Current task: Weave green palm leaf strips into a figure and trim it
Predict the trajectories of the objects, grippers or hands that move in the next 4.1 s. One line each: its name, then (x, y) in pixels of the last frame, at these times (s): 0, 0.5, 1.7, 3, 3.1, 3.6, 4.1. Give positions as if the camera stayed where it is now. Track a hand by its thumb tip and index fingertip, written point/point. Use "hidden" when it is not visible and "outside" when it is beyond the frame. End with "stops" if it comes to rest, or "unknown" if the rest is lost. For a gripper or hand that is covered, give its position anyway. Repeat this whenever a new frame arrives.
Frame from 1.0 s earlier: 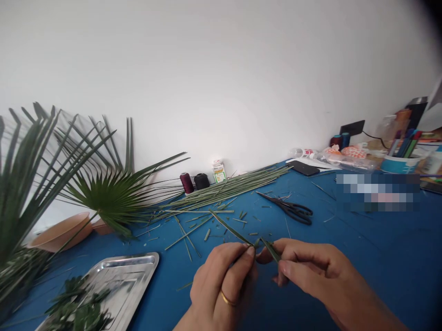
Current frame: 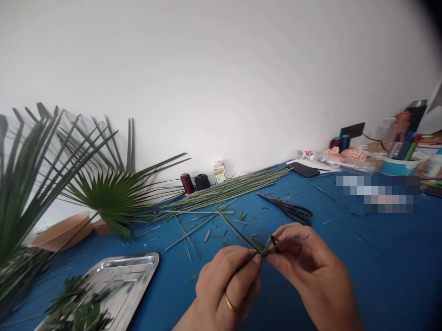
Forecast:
woven green palm leaf figure: (264, 252) (260, 253) (255, 245) (258, 247) (259, 249) (264, 255) (268, 265)
left hand: (254, 265)/(262, 259) (259, 252)/(257, 256) (255, 244)/(248, 245) (259, 248)/(252, 246) (261, 252)/(253, 249) (267, 259)/(260, 258) (268, 262)/(265, 264)
right hand: (268, 252)/(277, 243) (264, 248)/(254, 214) (266, 240)/(256, 239) (271, 246)/(261, 245) (272, 248)/(261, 251) (283, 256)/(268, 238) (277, 263)/(273, 264)

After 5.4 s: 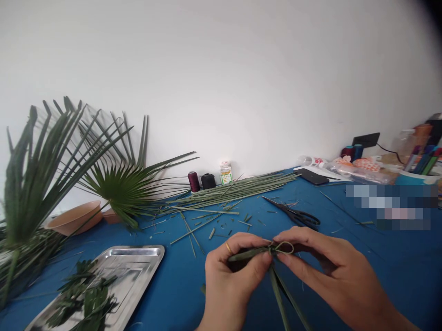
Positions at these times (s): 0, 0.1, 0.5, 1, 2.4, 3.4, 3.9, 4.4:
woven green palm leaf figure: (272, 250) (272, 250) (271, 248) (269, 249) (287, 264) (277, 259) (295, 282) (295, 284)
left hand: (274, 252)/(270, 247) (274, 250)/(269, 244) (273, 247)/(269, 241) (273, 250)/(267, 242) (296, 283)/(293, 254) (285, 266)/(273, 245) unknown
right hand: (280, 253)/(275, 250) (282, 250)/(275, 246) (288, 260)/(276, 253) (300, 265)/(288, 262) (292, 247)/(291, 260) (293, 230)/(283, 232) (314, 297)/(302, 291) unknown

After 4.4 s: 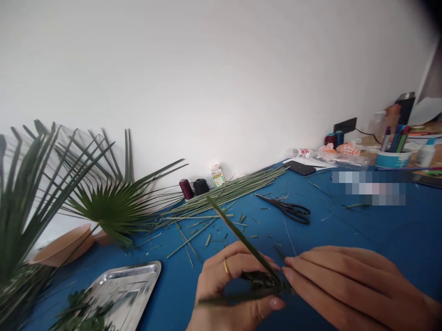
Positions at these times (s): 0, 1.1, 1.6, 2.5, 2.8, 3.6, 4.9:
woven green palm leaf figure: (276, 285) (264, 267) (259, 268) (270, 270) (269, 272) (255, 273) (260, 262)
left hand: (289, 312)/(283, 280) (267, 271)/(271, 271) (274, 274)/(270, 271) (279, 282)/(278, 272) (281, 283)/(279, 276) (275, 279)/(263, 287) (269, 265)/(258, 256)

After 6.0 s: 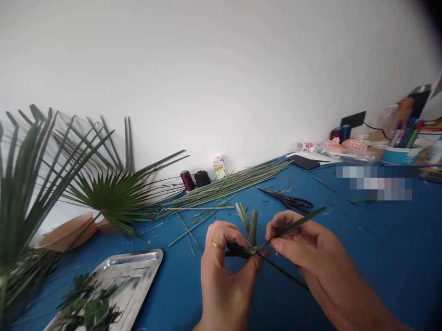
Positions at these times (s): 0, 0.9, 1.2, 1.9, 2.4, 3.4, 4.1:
woven green palm leaf figure: (253, 249) (251, 242) (251, 245) (250, 241) stops
left hand: (257, 248)/(247, 250) (251, 246)/(254, 236) (249, 245)/(256, 239) (256, 235)/(252, 238) (248, 236)/(244, 218) (253, 236)/(256, 234) (257, 229)/(253, 236)
right hand: (271, 237)/(274, 229) (274, 232)/(274, 236) (272, 231)/(268, 226) (272, 234)/(266, 226) (269, 235)/(262, 232) (273, 219)/(269, 221) (272, 223)/(266, 226)

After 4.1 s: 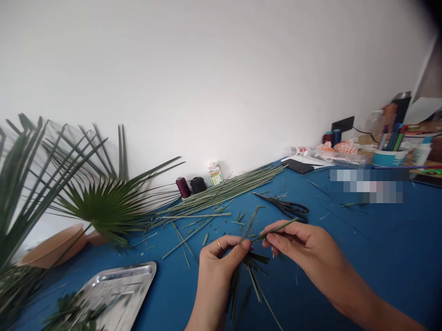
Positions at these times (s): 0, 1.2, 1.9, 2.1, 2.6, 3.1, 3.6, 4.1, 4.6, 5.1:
woven green palm leaf figure: (247, 250) (250, 254) (258, 261) (257, 256) (259, 255) (256, 256) (254, 252) (260, 255) (259, 253) (258, 252)
left hand: (251, 240)/(248, 246) (251, 252)/(255, 250) (264, 255)/(257, 257) (261, 248)/(257, 249) (259, 246)/(258, 252) (259, 251)/(257, 251) (259, 247)/(248, 246) (263, 255)/(254, 249) (253, 245)/(244, 257) (255, 260)/(252, 255)
right hand: (266, 233)/(261, 236) (264, 236)/(261, 235) (268, 235)/(264, 235) (268, 234)/(263, 233) (267, 230)/(267, 240) (259, 245)/(257, 245) (264, 242)/(263, 236) (269, 250)/(271, 248) (267, 247)/(267, 244) (268, 239)/(266, 235)

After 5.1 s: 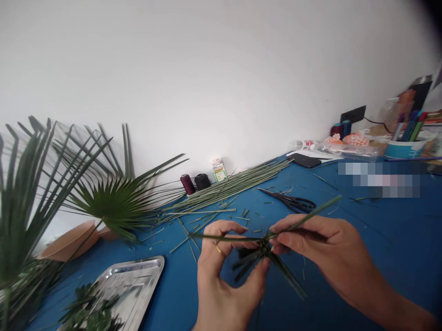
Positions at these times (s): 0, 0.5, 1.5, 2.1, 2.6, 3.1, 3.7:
woven green palm leaf figure: (264, 247) (266, 245) (274, 259) (301, 249) (281, 255) (273, 266) (268, 261)
left hand: (261, 256)/(258, 251) (278, 284)/(269, 230) (290, 307)/(287, 257) (264, 265)/(285, 266) (279, 279)/(264, 248) (284, 270)/(264, 260) (279, 264)/(273, 259)
right hand: (274, 234)/(272, 231) (268, 221)/(266, 226) (263, 228)/(272, 240) (272, 221)/(294, 237) (255, 217)/(268, 236) (254, 227)/(261, 240) (263, 220)/(281, 236)

